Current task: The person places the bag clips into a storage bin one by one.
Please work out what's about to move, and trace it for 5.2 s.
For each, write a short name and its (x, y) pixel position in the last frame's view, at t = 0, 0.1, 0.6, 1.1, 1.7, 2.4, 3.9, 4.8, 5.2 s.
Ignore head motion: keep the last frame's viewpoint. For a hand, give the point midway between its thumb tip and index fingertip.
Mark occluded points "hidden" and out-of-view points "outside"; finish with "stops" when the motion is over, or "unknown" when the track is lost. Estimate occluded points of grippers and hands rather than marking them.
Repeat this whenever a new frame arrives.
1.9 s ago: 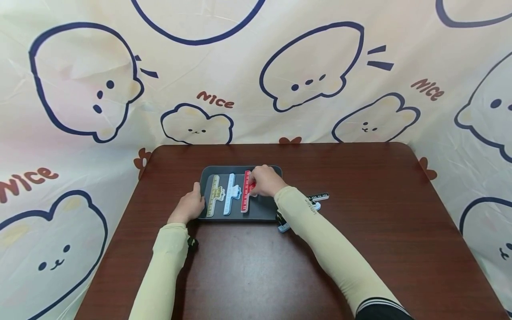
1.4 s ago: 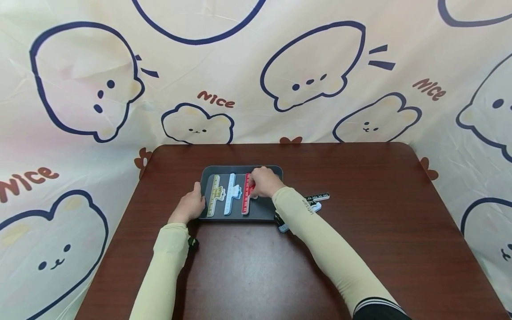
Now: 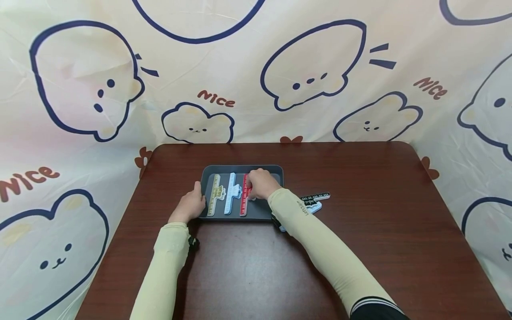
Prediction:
black bag clip: (310, 198) (310, 198) (310, 198) (310, 198) (310, 198) (310, 198) (319, 183) (316, 179) (311, 179)
right hand: (241, 195) (241, 195) (243, 189) (272, 180) (303, 196) (303, 196) (313, 183) (311, 181) (305, 181)

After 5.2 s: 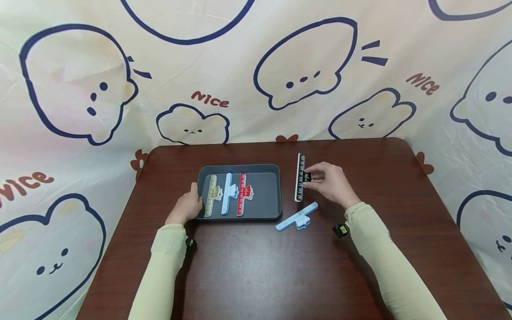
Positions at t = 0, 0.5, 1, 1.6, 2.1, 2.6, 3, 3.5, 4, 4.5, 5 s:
black bag clip: (302, 178) (296, 180) (293, 181) (286, 182) (275, 183) (266, 185) (263, 186) (261, 188) (260, 192) stops
right hand: (301, 179) (295, 181) (292, 183) (284, 183) (272, 184) (264, 185) (260, 186) (257, 188) (256, 190) stops

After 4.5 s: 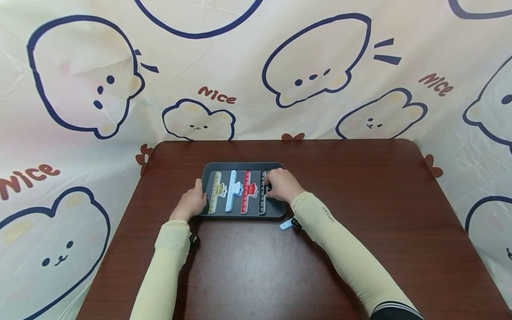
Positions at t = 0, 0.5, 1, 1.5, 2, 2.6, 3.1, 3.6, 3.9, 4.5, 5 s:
light blue bag clip: (287, 223) (287, 223) (287, 223) (287, 223) (287, 223) (287, 223) (287, 223) (304, 221) (303, 223) (307, 219) (310, 210)
right hand: (259, 190) (259, 191) (258, 191) (258, 190) (266, 184) (290, 188) (300, 206) (299, 216) (298, 218) (303, 214) (305, 205)

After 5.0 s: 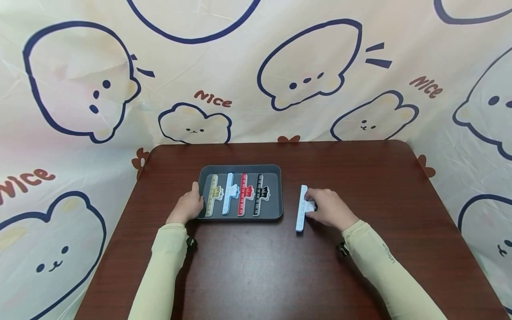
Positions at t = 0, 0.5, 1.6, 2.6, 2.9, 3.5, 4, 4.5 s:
light blue bag clip: (303, 208) (303, 201) (301, 196) (300, 192) (299, 193) (292, 191) (282, 189) (276, 190)
right hand: (301, 206) (301, 200) (299, 196) (298, 193) (297, 192) (289, 192) (279, 188) (272, 188)

